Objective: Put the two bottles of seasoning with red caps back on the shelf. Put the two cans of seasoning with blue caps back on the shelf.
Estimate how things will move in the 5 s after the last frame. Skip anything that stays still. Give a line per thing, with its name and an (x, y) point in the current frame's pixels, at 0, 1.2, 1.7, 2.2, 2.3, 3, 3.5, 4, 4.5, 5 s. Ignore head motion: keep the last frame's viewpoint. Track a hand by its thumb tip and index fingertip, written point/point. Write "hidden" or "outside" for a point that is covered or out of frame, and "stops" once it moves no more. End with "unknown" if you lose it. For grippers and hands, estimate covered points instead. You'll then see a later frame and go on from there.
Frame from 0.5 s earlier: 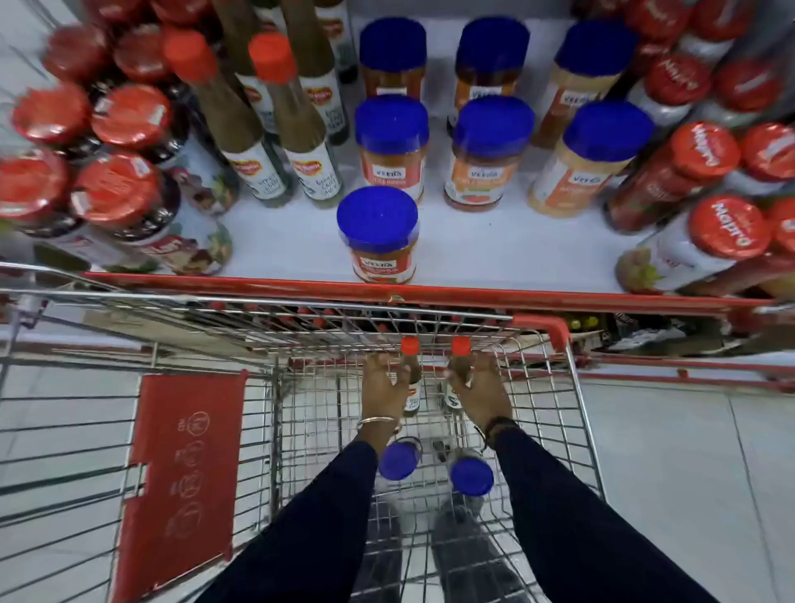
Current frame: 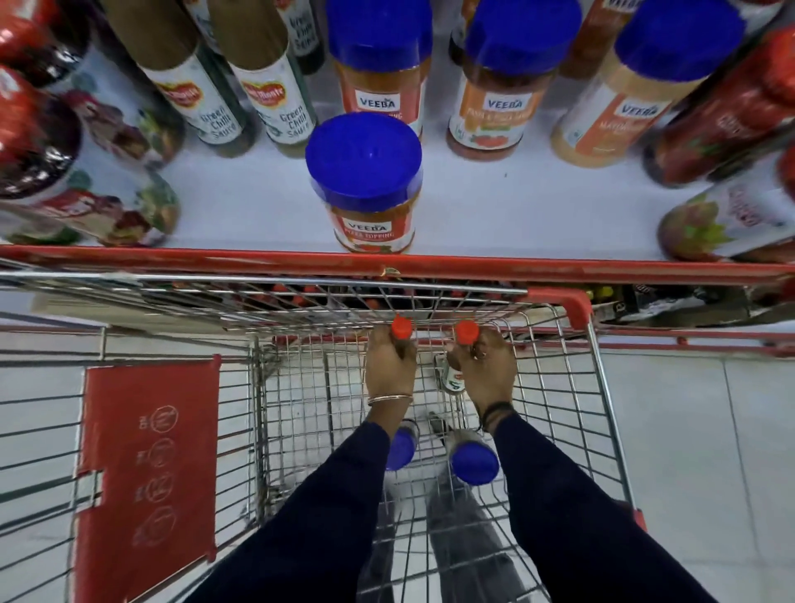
green sauce bottle with red cap: (400, 354) outside (137, 170) (143, 159) stops
green sauce bottle with red cap: (458, 361) (171, 168) (250, 169) stops
seasoning jar with blue cap: (400, 445) (400, 445) (400, 445) (400, 445) (400, 445) (406, 443) (419, 441) (530, 358) (564, 181) (548, 191)
seasoning jar with blue cap: (471, 458) (471, 458) (471, 458) (471, 458) (471, 458) (460, 459) (488, 450) (741, 380) (677, 190) (641, 189)
left hand: (412, 344)/(398, 336) outside (80, 126)/outside outside (100, 328)/(46, 265) (411, 480)/(400, 428) (408, 474)/(412, 417) (558, 434)/(557, 291) (603, 204)/(596, 91) (552, 222)/(581, 95)
right hand: (451, 349)/(458, 343) (34, 103)/outside (195, 145)/(212, 48) (235, 251)/(257, 162) (339, 366)/(350, 312) (473, 487)/(455, 443) (501, 481)/(488, 429) (697, 427)/(758, 306) (675, 216)/(680, 124) (653, 209)/(653, 95)

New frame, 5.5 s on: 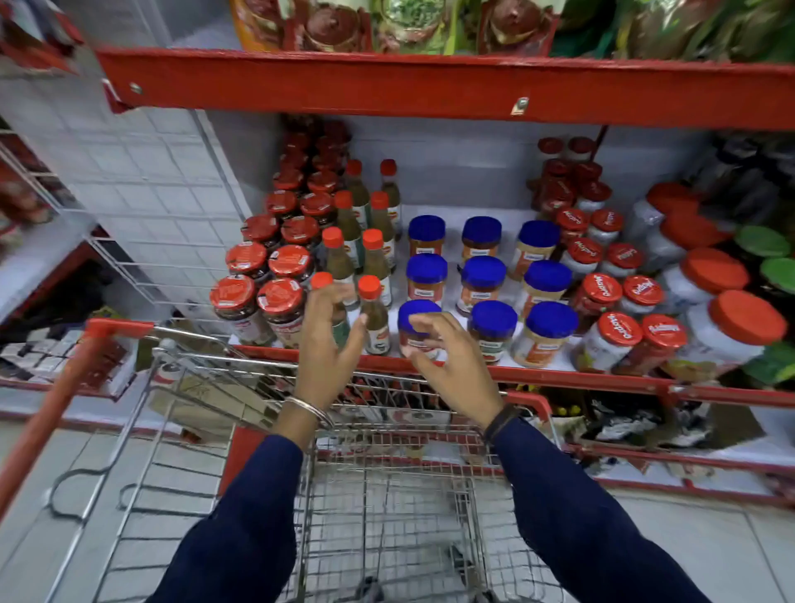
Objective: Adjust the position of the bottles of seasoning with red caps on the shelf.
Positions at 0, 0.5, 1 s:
left hand: (362, 312)/(356, 288) (328, 301)/(330, 267) (339, 299)/(321, 277)
right hand: (407, 349)/(408, 317) (363, 308)/(364, 277) (350, 309)/(365, 282)

